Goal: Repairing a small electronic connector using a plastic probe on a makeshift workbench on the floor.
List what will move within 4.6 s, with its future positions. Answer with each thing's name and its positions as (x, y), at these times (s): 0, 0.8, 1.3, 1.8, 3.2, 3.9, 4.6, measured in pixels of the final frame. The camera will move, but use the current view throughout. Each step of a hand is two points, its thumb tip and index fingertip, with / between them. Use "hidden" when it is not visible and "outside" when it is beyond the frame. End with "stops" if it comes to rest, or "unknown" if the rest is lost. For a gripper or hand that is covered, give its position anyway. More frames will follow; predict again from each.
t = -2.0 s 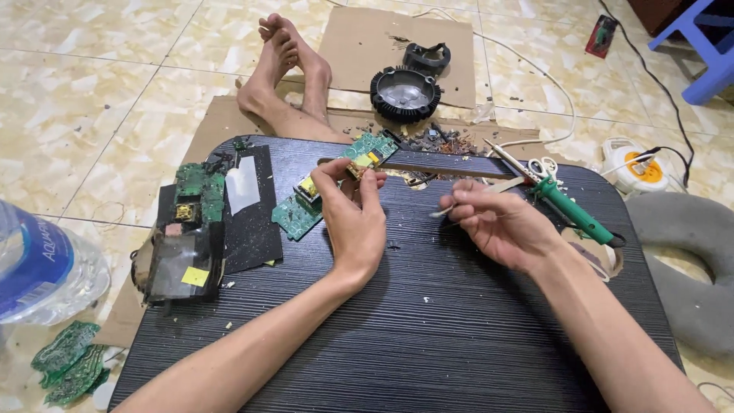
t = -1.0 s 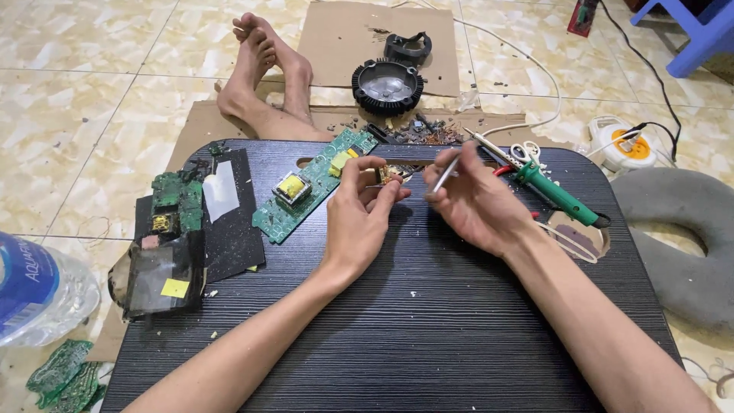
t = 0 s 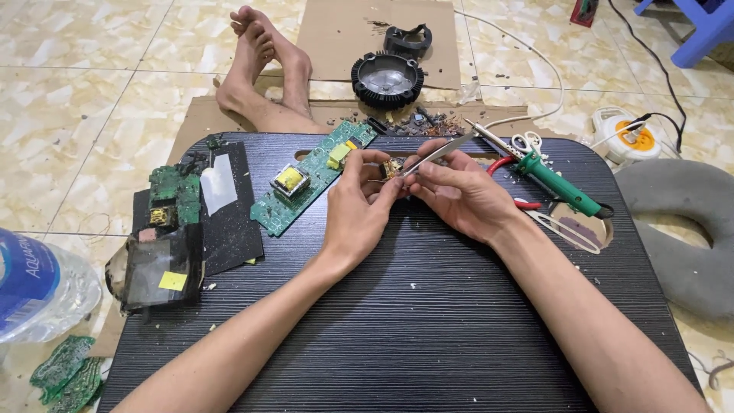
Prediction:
small yellow transformer component: (392, 168) (389, 166) (389, 165) (390, 162) (387, 156) stops
metal tweezers: (440, 153) (446, 146) (445, 147) (443, 145) (435, 173) (437, 155) (433, 161)
left hand: (396, 181)/(387, 159) (393, 179)/(387, 155) (395, 178)/(385, 155) (396, 176)/(387, 153) (394, 166)/(385, 146) (402, 165)/(389, 142) (400, 163)/(385, 143)
right hand: (424, 164)/(420, 148) (427, 154)/(432, 137) (423, 158)/(429, 140) (425, 154)/(429, 139) (435, 152)/(425, 149) (405, 176)/(404, 162) (397, 180)/(398, 155)

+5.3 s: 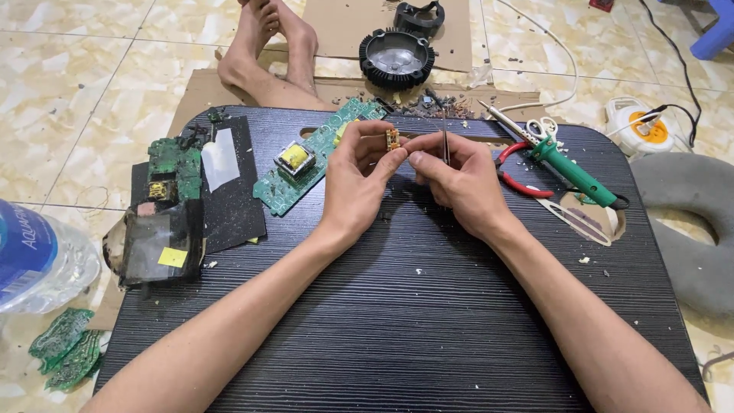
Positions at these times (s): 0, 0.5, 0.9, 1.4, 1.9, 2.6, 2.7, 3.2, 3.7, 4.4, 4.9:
small yellow transformer component: (392, 139) (385, 140) (377, 139) (380, 141) (375, 139) (387, 142) (387, 144) (391, 144) (392, 146) (404, 149) (401, 148)
metal tweezers: (445, 145) (440, 147) (463, 137) (499, 130) (508, 125) (452, 132) stops
left hand: (406, 149)/(392, 124) (397, 148)/(382, 125) (388, 146)/(371, 125) (389, 150)/(375, 129) (384, 147)/(367, 127) (394, 153)/(383, 129) (393, 154)/(382, 130) (397, 157)/(386, 132) (397, 158)/(386, 134) (409, 164)/(404, 137) (407, 157)/(396, 138)
right hand: (416, 158)/(410, 147) (413, 161)/(405, 146) (440, 128)/(422, 136) (540, 91)/(477, 107) (526, 91)/(491, 119) (440, 130)/(436, 123) (439, 133)/(435, 125) (443, 131)/(437, 126) (448, 127)/(438, 127) (457, 125)/(443, 128) (453, 128)/(443, 127)

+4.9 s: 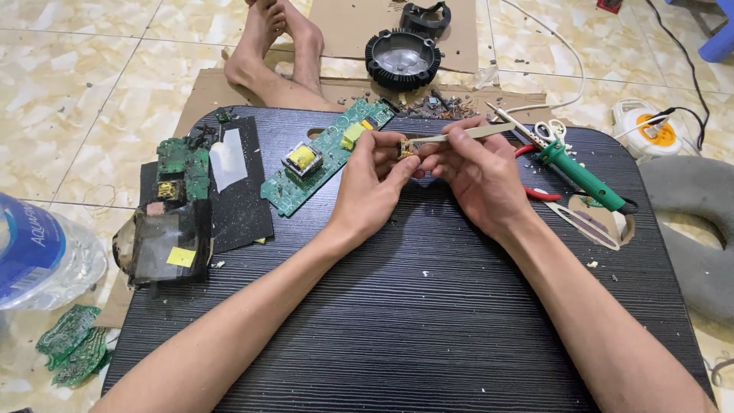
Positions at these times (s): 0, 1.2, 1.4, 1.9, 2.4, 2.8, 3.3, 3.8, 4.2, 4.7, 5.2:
metal tweezers: (462, 134) (462, 133) (462, 133) (464, 129) (460, 136) (467, 133) (461, 143) (476, 128) (462, 140) (461, 143) (486, 124)
right hand: (458, 130)/(449, 128) (460, 128)/(451, 125) (460, 128)/(452, 124) (470, 121)/(462, 119) (449, 133)/(447, 124) (464, 128)/(461, 124) (450, 137)/(450, 136) (473, 121)/(471, 123) (447, 137)/(446, 128) (447, 140)/(448, 133) (481, 112)/(482, 111)

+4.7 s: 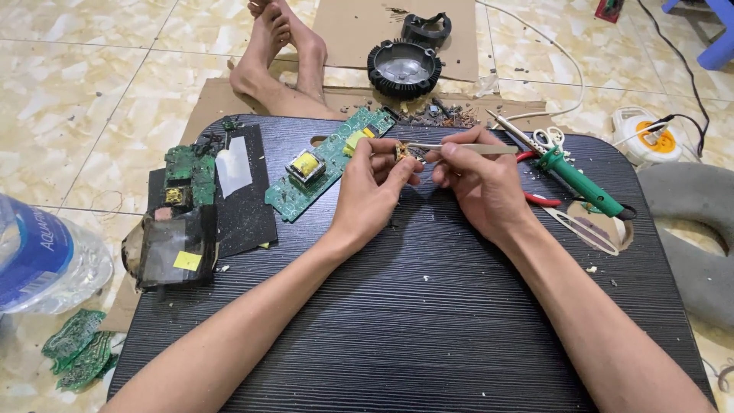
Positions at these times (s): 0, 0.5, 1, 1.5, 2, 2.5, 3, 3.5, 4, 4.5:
metal tweezers: (462, 148) (486, 129) (464, 144) (465, 147) (462, 149) (484, 128) (462, 150) (483, 135) (470, 153) (497, 150)
right hand: (448, 145)/(449, 138) (482, 117)/(483, 117) (450, 137)/(455, 135) (450, 140)/(453, 137) (448, 144)/(450, 142) (491, 118)/(490, 124) (444, 146)/(449, 144) (480, 122)/(481, 130) (460, 140)/(463, 149) (489, 125)/(481, 133)

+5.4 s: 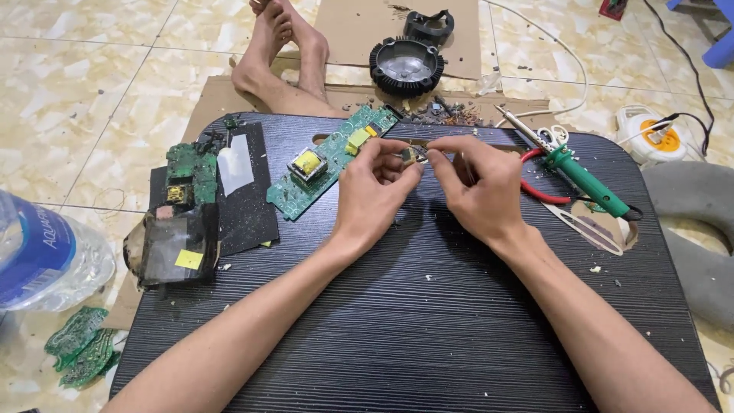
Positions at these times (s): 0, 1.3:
right hand: (430, 149)/(426, 143) (458, 144)/(456, 120)

